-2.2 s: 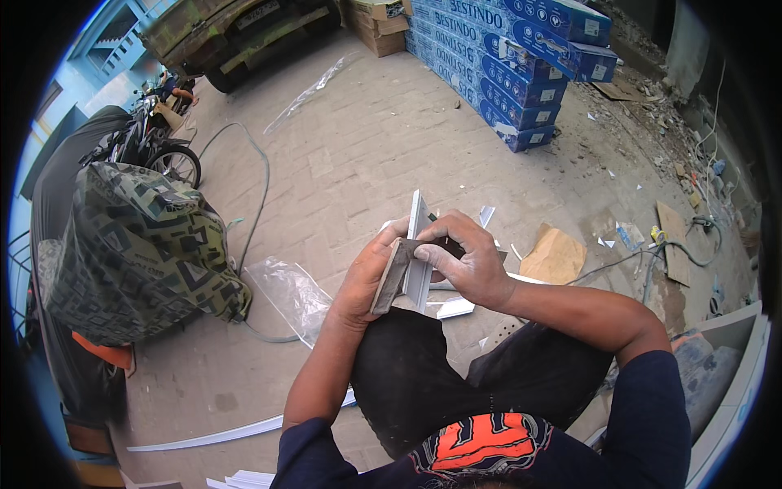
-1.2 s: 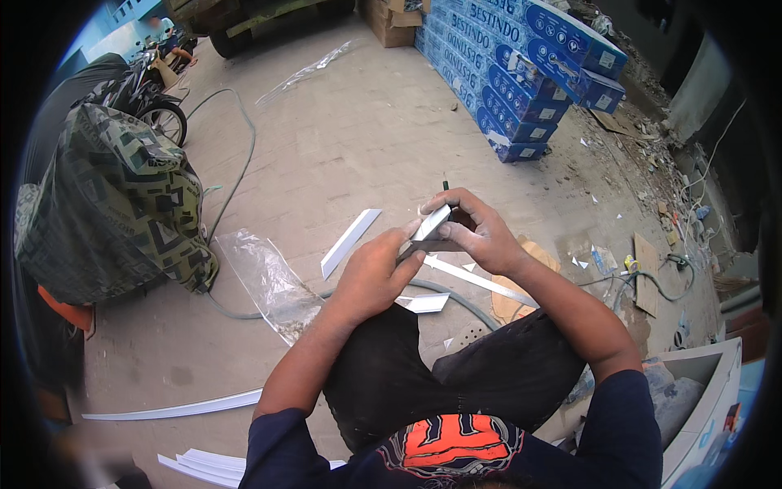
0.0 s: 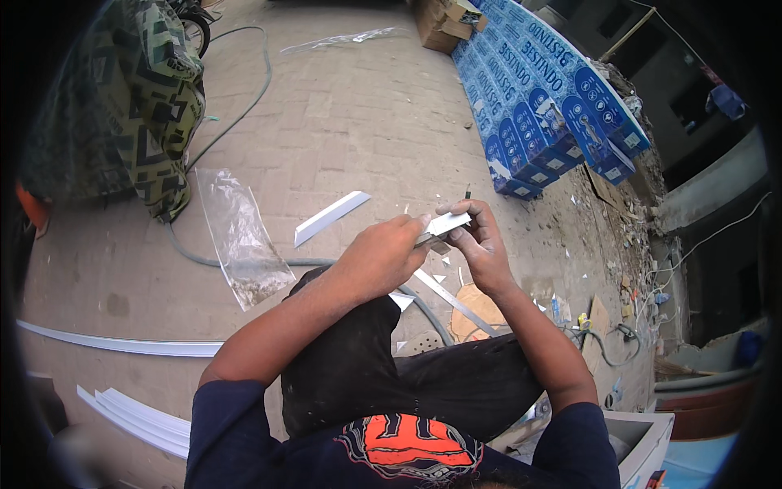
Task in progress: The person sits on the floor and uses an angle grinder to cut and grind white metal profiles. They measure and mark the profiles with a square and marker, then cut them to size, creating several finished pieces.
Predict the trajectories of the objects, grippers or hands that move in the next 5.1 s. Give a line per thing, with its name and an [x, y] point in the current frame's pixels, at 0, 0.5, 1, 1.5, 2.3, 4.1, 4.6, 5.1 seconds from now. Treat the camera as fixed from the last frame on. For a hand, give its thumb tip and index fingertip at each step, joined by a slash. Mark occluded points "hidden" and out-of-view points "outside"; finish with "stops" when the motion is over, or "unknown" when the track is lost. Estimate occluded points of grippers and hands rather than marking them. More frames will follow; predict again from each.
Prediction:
short white mitred profile: [440, 226] [438, 226] [431, 212] [434, 215] [433, 215] [369, 304] stops
metal try square: [431, 241] [432, 244] [433, 229] [424, 222] [421, 222] [288, 251] [275, 267] [275, 267]
dark pencil: [467, 199] [464, 199] [498, 201] [464, 225] [454, 232] hidden hidden hidden
left hand: [422, 252]/[417, 231] [421, 251]/[414, 235] [417, 233]/[416, 213] [416, 228]/[414, 216] [418, 230]/[414, 211] [262, 259]/[261, 269] [284, 254]/[281, 248] [363, 318]/[345, 317]
right hand: [451, 231]/[453, 211] [449, 232]/[449, 212] [485, 212]/[494, 176] [457, 229]/[457, 214] [451, 235]/[449, 222] [678, 335]/[683, 301] [510, 411]/[520, 418] [528, 412]/[522, 414]

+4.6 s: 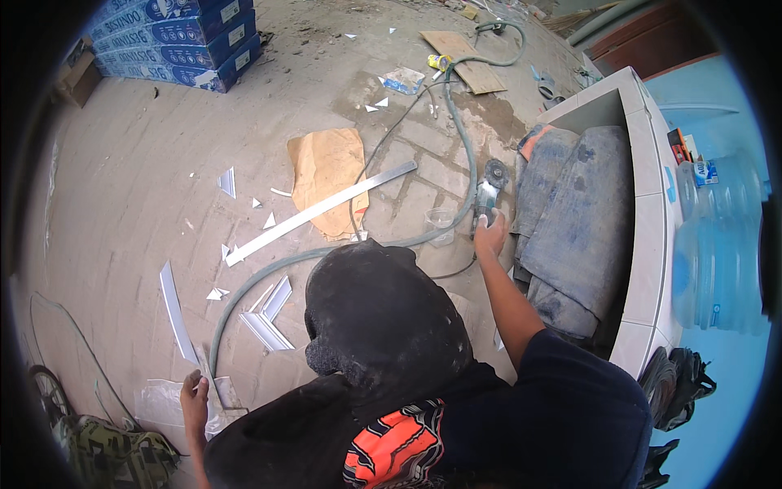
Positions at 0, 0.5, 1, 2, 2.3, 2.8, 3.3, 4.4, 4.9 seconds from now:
short white mitred profile: [264, 331] [271, 323] [247, 258] [260, 237] [251, 238] [259, 241] [261, 243] [274, 246] [274, 240]
angle grinder: [489, 196] [502, 200] [372, 155] [291, 183] [288, 183] [295, 185] [306, 191] stops
left hand: [203, 379]/[199, 373] [288, 316]/[283, 328] [278, 258]/[259, 265] [296, 237]/[273, 225] [290, 234]/[264, 221] [306, 242]/[277, 224] [302, 243]/[285, 231] [289, 256]/[279, 258] [319, 243]/[289, 241]
right hand: [482, 214]/[498, 208] [499, 193]/[497, 200] [374, 161]/[362, 173] [288, 171]/[281, 184] [287, 168]/[278, 186] [293, 170]/[281, 188] [302, 177]/[293, 191] [305, 180]/[298, 198] [309, 176]/[301, 192]

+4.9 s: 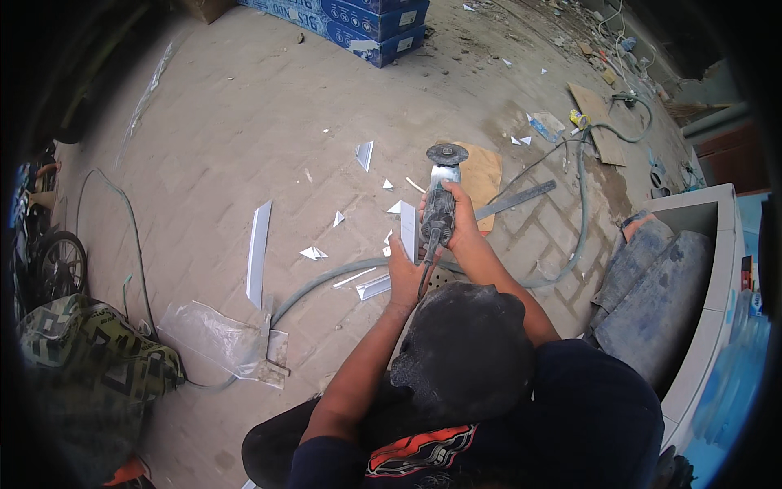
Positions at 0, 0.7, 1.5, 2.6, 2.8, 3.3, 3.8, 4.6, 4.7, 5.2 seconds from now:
short white mitred profile: [408, 231] [407, 229] [409, 228] [354, 236] stops
angle grinder: [440, 198] [434, 202] [434, 204] [404, 219] [390, 219] [383, 223] stops
left hand: [439, 248]/[409, 236] [432, 247]/[404, 231] [435, 247]/[406, 229] [361, 248]/[352, 254] [358, 253]/[351, 258] [361, 257]/[353, 262] stops
right hand: [445, 183]/[430, 193] [438, 183]/[423, 190] [437, 185]/[424, 193] [407, 240]/[411, 214] [397, 240]/[399, 212] [391, 242]/[391, 214] stops

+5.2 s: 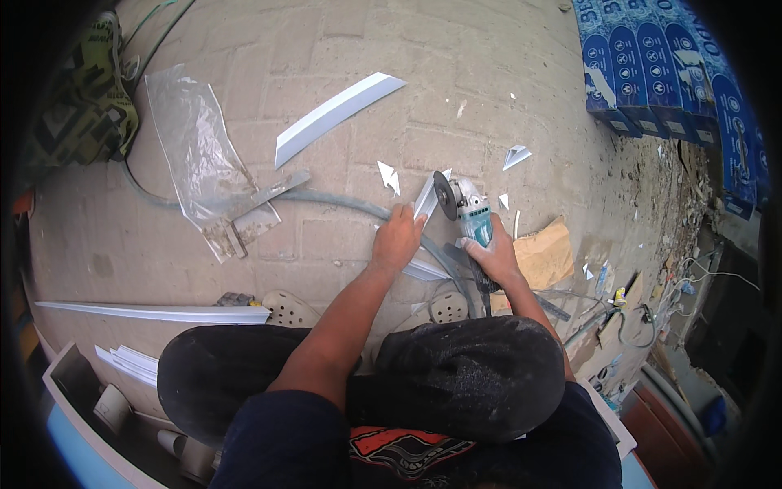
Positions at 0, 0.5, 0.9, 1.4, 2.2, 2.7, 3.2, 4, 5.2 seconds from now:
short white mitred profile: [426, 199] [426, 200] [426, 199] [426, 199] [425, 200] [425, 199] [423, 200] [457, 235] [436, 135]
angle grinder: [472, 219] [473, 216] [471, 215] [470, 215] [467, 215] [466, 213] [469, 215] [504, 214] [527, 192]
left hand: [423, 218]/[408, 217] [424, 217]/[409, 216] [424, 217]/[409, 215] [424, 217]/[409, 214] [423, 217]/[408, 214] [423, 216]/[408, 215] [419, 214]/[406, 211] [482, 260]/[458, 215] [457, 86]/[436, 90]

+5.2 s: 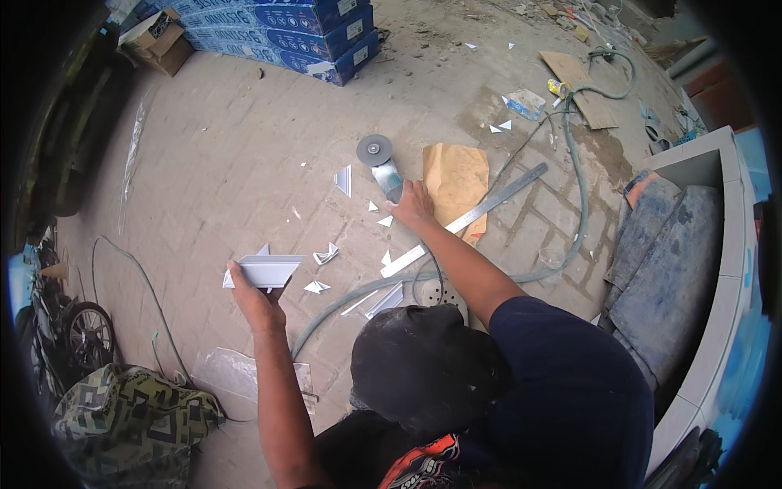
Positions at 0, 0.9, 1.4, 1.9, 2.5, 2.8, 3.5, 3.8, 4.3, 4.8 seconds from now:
short white mitred profile: [265, 271] [194, 335] [179, 430] [209, 445] [225, 428] [226, 431] [231, 425] [228, 424] [199, 424] outside
dark pencil: hidden hidden hidden [230, 423] [243, 408] [237, 399] [236, 392] [227, 385] [232, 352] hidden
left hand: [231, 262]/[245, 258] [171, 324]/[194, 298] [140, 368]/[153, 361] [161, 365]/[180, 372] [175, 355]/[200, 361] [174, 357]/[201, 363] [180, 350]/[204, 353] [176, 350]/[200, 346] [150, 379]/[165, 363] [98, 441]/[97, 419]

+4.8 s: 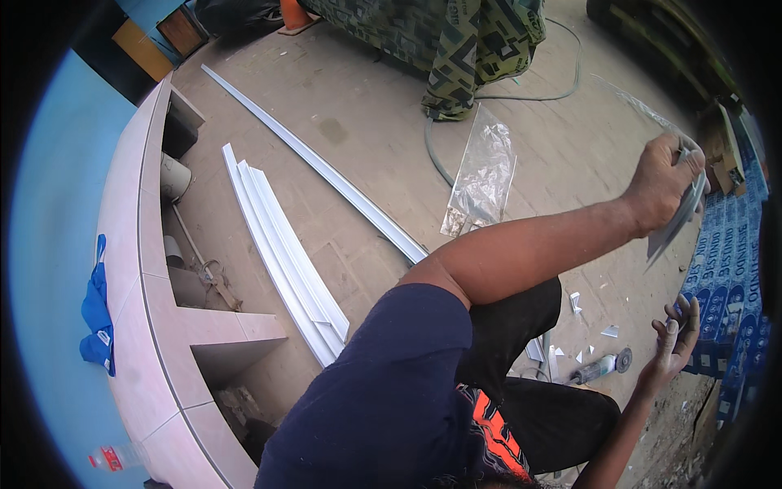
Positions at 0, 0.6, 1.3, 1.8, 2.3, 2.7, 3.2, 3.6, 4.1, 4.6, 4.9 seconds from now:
short white mitred profile: [678, 214] [322, 273] hidden hidden hidden hidden hidden [345, 273] hidden hidden hidden
longer white mitred profile: hidden hidden hidden outside outside outside [479, 467] [544, 432] [624, 365] [663, 290] [641, 280]
left hand: [698, 151]/[696, 163] [312, 247]/[294, 254] [578, 196]/[573, 197] [575, 294]/[568, 286] [582, 261]/[572, 259] [582, 284]/[571, 280] [582, 224]/[576, 224] [373, 224]/[369, 225] [547, 263]/[542, 259] [658, 265]/[660, 251] [663, 258]/[662, 256]
right hand: [677, 323]/[692, 302] [676, 342]/[687, 330] [512, 412]/[516, 405] [465, 472]/[470, 470] [405, 477]/[401, 477] [390, 472]/[381, 480] outside [531, 461]/[533, 463] [613, 385]/[614, 384] [654, 319]/[670, 315] [642, 324]/[643, 313]

